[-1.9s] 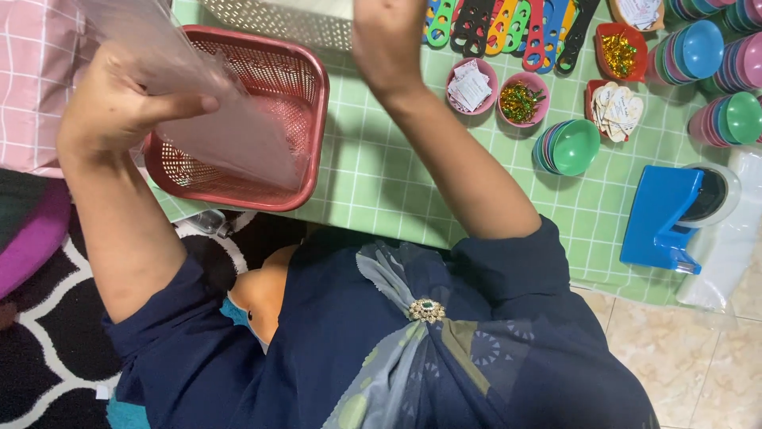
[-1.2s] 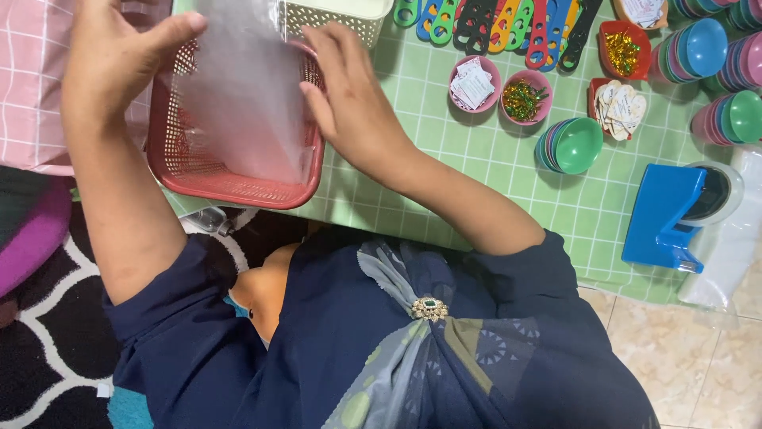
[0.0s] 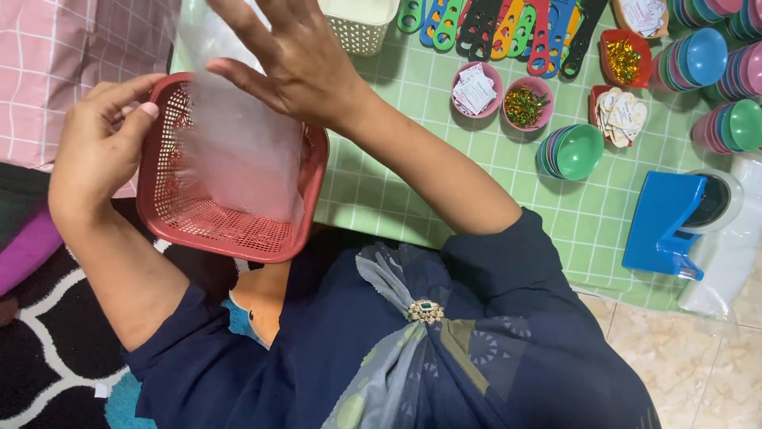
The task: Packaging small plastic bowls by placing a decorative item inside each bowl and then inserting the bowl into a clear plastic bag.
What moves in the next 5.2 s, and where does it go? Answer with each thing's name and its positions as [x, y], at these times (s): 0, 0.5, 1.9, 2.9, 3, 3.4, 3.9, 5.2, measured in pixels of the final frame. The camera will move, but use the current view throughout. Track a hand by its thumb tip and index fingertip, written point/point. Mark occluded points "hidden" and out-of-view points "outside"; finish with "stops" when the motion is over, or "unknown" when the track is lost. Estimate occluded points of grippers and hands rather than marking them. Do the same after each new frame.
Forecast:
red perforated plastic basket: [231, 169] [224, 170] [238, 155] [239, 151] [233, 148] [227, 142] [213, 127] [217, 122]
stack of clear plastic bags: [240, 125] [229, 155] [249, 130] [228, 143] [224, 139] [217, 137] [201, 119] [198, 116]
left hand: [149, 105]/[164, 76] [142, 114]/[157, 86] [153, 149]/[147, 124] [197, 109]/[168, 84] [189, 112]/[153, 94] [176, 116]/[151, 115] [171, 96]/[130, 81] [172, 141]/[162, 142]
right hand: [208, 67]/outside [256, 52]/[224, 67] [268, 78]/[243, 39] [316, 129]/[313, 105] [309, 101]/[296, 84] [314, 98]/[307, 76] [586, 123]/[582, 117] [617, 138]/[624, 141]

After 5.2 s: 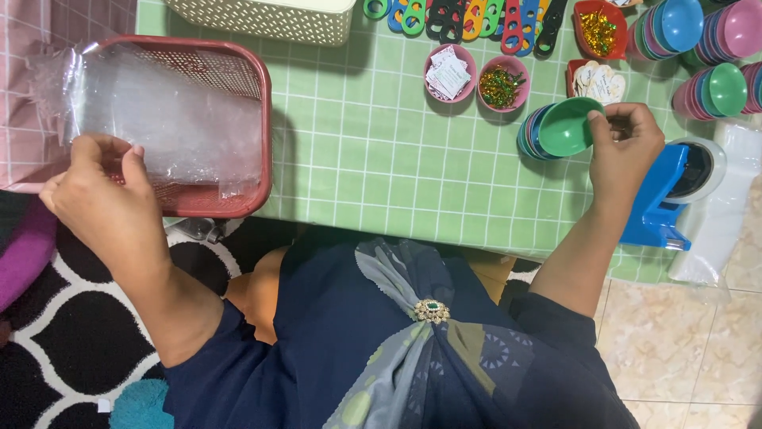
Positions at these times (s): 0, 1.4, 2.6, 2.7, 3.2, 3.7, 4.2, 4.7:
small green plastic bowl: [570, 126] [472, 104] [430, 133] [423, 139] [432, 133] [418, 108] [411, 96] [416, 100]
single clear plastic bag: hidden [438, 170] [407, 182] [401, 186] [412, 182] [402, 162] [401, 154] [405, 155]
left hand: [136, 152]/[125, 153] [419, 145]/[426, 143] [403, 159]/[401, 115] [401, 155]/[399, 114] [421, 125]/[432, 130] [405, 123]/[416, 107] [401, 111]/[408, 90] [407, 116]/[414, 92]
right hand: [596, 112]/[603, 115] [503, 96]/[506, 97] [452, 127]/[453, 126] [448, 127]/[448, 128] [454, 118]/[453, 107] [456, 75]/[461, 77] [456, 68]/[465, 71] [477, 48]/[480, 52]

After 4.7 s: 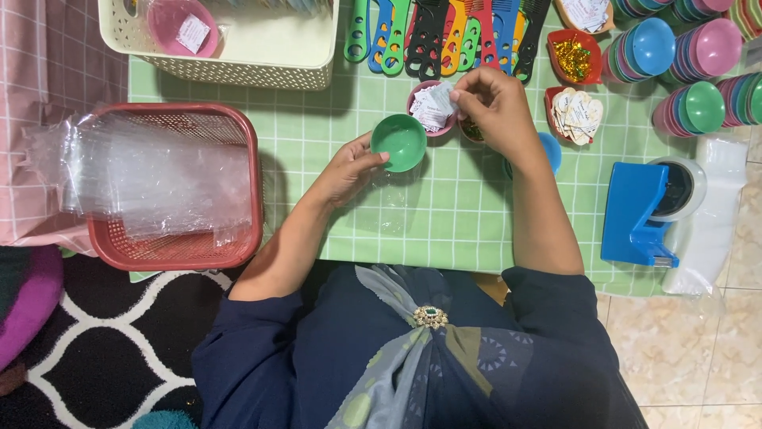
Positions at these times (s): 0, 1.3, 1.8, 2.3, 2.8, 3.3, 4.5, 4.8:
small green plastic bowl: [398, 142] [398, 149] [416, 141] [458, 142] [480, 113] [473, 77] [413, 100] [406, 94]
single clear plastic bag: [391, 193] [401, 197] [406, 183] [449, 170] [474, 133] [466, 86] [423, 71] [418, 66]
small white paper label: [443, 98] [399, 143] [415, 137] [458, 136] [481, 107] [467, 72] [415, 91] [405, 82]
left hand: [389, 158]/[396, 132] [395, 156]/[401, 131] [396, 161]/[401, 134] [439, 149]/[449, 119] [460, 108]/[477, 79] [435, 119]/[440, 69] [413, 99]/[410, 67] [406, 93]/[398, 50]
right hand: [451, 93]/[454, 96] [411, 136]/[413, 135] [433, 120]/[430, 115] [456, 118]/[457, 108] [490, 68]/[488, 61] [492, 46]/[501, 38] [505, 31]/outside [480, 50]/[471, 33]

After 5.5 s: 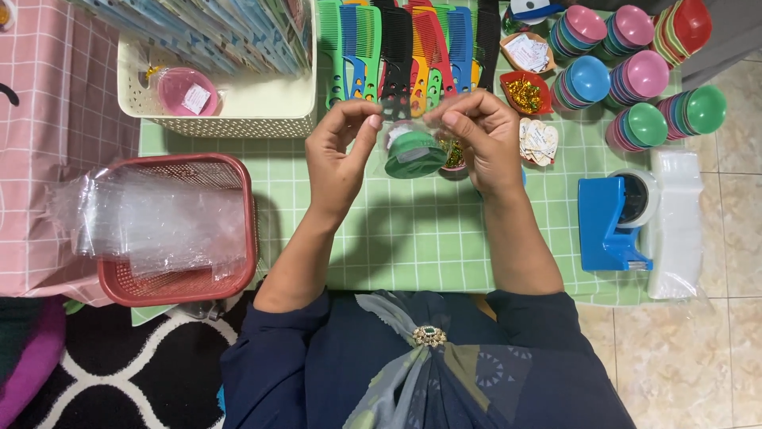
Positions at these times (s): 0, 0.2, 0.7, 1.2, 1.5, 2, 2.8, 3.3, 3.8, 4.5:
small green plastic bowl: [414, 155] [422, 166] [414, 178] [406, 162] [407, 163] [401, 152] [396, 150] [397, 155] [392, 155] [399, 150]
single clear plastic bag: [410, 133] [416, 145] [409, 159] [403, 142] [405, 143] [400, 133] [396, 133] [394, 138] [391, 138] [397, 132]
small white paper label: [413, 154] [420, 164] [411, 177] [403, 158] [406, 160] [397, 148] [393, 146] [394, 153] [388, 152] [396, 148]
left hand: [381, 120]/[380, 107] [396, 126]/[393, 116] [387, 145]/[389, 134] [385, 126]/[392, 121] [398, 128]/[396, 120] [385, 108]/[387, 111] [381, 113]/[383, 115] [378, 110]/[378, 113] stops
right hand: [444, 112]/[451, 112] [446, 122]/[455, 120] [414, 142]/[436, 142] [402, 129]/[423, 119] [404, 126]/[424, 115] [407, 119]/[421, 92] [395, 110]/[393, 96] [394, 109]/[390, 98] [389, 110]/[385, 101] [407, 104]/[405, 91]

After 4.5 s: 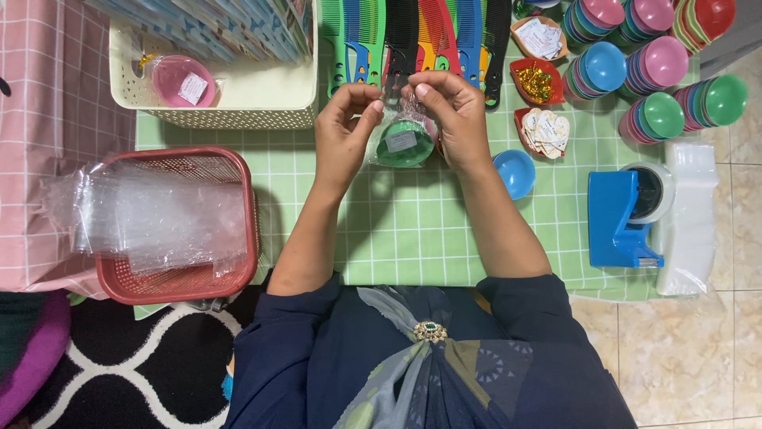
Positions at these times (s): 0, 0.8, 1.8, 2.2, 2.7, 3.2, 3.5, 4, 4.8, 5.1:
small green plastic bowl: [405, 143] [398, 145] [395, 142] [395, 146] [404, 145] [390, 127] [390, 131] [390, 137] stops
single clear plastic bag: [402, 124] [398, 124] [393, 124] [389, 129] [397, 128] [387, 114] [385, 116] [386, 121] stops
left hand: [380, 102]/[380, 98] [377, 110]/[383, 96] [374, 102]/[377, 102] [370, 100]/[373, 107] [390, 111]/[385, 109] [372, 106]/[374, 107] [371, 109]/[371, 109] [373, 107]/[375, 107] [390, 114]/[387, 110] [390, 114]/[387, 110]
right hand: [413, 93]/[412, 79] [402, 102]/[403, 92] [392, 105]/[391, 90] [385, 113]/[381, 97] [392, 111]/[385, 89] [391, 105]/[392, 88] [387, 109]/[387, 96] [390, 106]/[383, 100] [396, 106]/[387, 101] [400, 107]/[391, 102]

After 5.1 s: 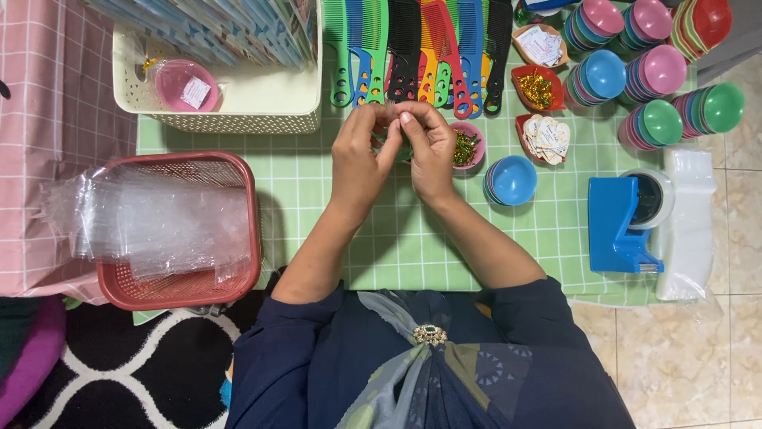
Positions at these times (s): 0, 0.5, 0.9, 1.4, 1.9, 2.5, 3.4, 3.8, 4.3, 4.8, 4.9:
small green plastic bowl: [399, 145] [397, 145] [396, 147] [399, 147] [398, 147] [400, 149] [388, 148] [382, 153] [378, 174] [386, 163] [387, 162]
single clear plastic bag: [396, 130] [394, 129] [394, 131] [400, 133] [397, 131] [398, 132] [383, 135] [387, 139] [380, 160] [382, 155] [384, 154]
left hand: [396, 121]/[393, 117] [386, 122]/[386, 123] [384, 115]/[389, 120] [401, 125]/[398, 120] [390, 120]/[391, 125] [392, 118]/[397, 116] [367, 109]/[375, 115] [376, 132]/[387, 122] [389, 150]/[397, 139] [382, 142]/[391, 140] [383, 139]/[392, 139]
right hand: [405, 114]/[396, 109] [402, 118]/[397, 112] [400, 119]/[391, 116] [411, 117]/[400, 116] [404, 120]/[396, 115] [406, 116]/[395, 113] [377, 132]/[378, 119] [391, 130]/[395, 130] [390, 140]/[393, 140] [459, 129]/[464, 126] [468, 140]/[470, 136]

